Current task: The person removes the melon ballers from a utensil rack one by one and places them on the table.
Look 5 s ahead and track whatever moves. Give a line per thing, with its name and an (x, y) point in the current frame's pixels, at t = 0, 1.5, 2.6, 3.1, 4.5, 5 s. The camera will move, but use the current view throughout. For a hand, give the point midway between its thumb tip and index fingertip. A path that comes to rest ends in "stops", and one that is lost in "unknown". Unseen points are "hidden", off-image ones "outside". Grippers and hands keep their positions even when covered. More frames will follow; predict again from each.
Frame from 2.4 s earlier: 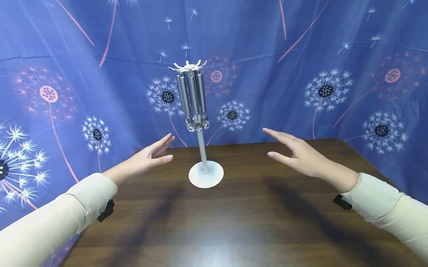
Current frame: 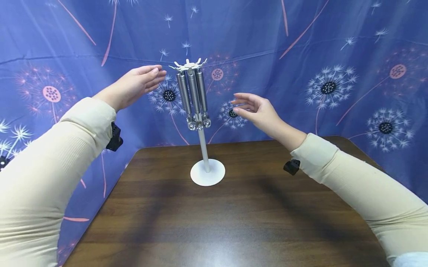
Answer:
steel melon baller with large round scoop: hidden (205, 96) (211, 93) (214, 92) (219, 119) (216, 131)
left hand: (163, 65) (176, 60) stops
right hand: (237, 101) (209, 94) (214, 89) (217, 88) (223, 116) (219, 129)

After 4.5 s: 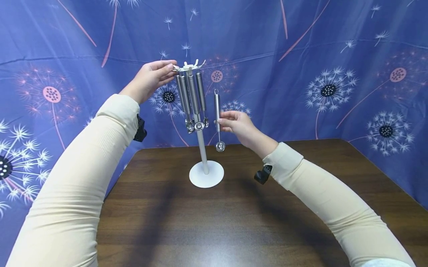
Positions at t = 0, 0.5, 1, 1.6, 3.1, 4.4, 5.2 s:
steel melon baller with large round scoop: (218, 121) (215, 132) (210, 146) (206, 165) (196, 209) (194, 215) (193, 217)
right hand: (222, 118) (218, 131) (214, 144) (209, 162) (199, 205) (198, 211) (198, 211)

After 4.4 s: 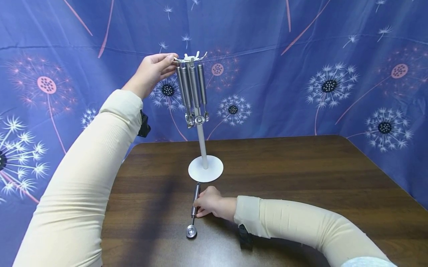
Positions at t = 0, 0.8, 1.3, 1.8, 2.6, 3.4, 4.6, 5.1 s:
steel melon baller with oval scoop: hidden hidden hidden hidden (203, 90) (204, 90) (215, 93) (216, 98)
right hand: (198, 206) (198, 206) (199, 199) (202, 171) (211, 118) (208, 87) (218, 92) (219, 97)

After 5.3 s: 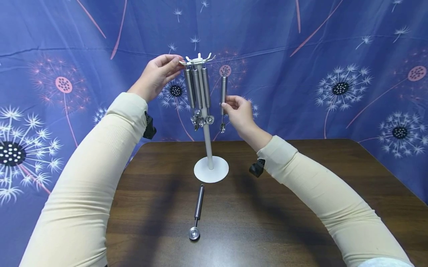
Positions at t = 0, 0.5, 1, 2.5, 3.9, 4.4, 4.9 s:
steel melon baller with oval scoop: (223, 102) (225, 107) (226, 110) (226, 128) (225, 153) (221, 163) (218, 173)
right hand: (226, 100) (228, 104) (228, 108) (230, 125) (227, 151) (224, 161) (221, 171)

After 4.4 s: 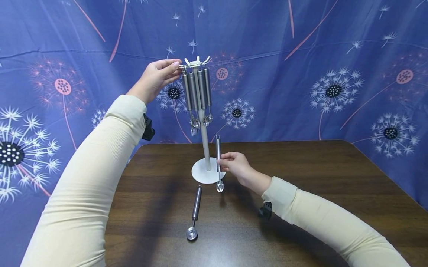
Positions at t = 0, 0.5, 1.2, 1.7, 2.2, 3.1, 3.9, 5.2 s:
steel melon baller with oval scoop: (219, 163) (215, 174) (210, 193) (209, 202) (206, 207) (204, 211) stops
right hand: (221, 161) (218, 172) (213, 192) (212, 200) (211, 203) (209, 206) (212, 202) (214, 153)

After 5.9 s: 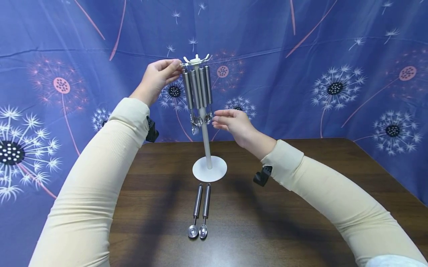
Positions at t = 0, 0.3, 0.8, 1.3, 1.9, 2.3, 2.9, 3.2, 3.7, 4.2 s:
steel melon baller with small round scoop: (209, 91) (209, 91) (209, 91) (209, 91) (210, 92) (212, 89) (214, 94) (215, 98) (219, 102) (219, 106)
right hand: (219, 115) (218, 102) (218, 89) (214, 83) (212, 84) (214, 81) (217, 87) (218, 91) (222, 94) (222, 99)

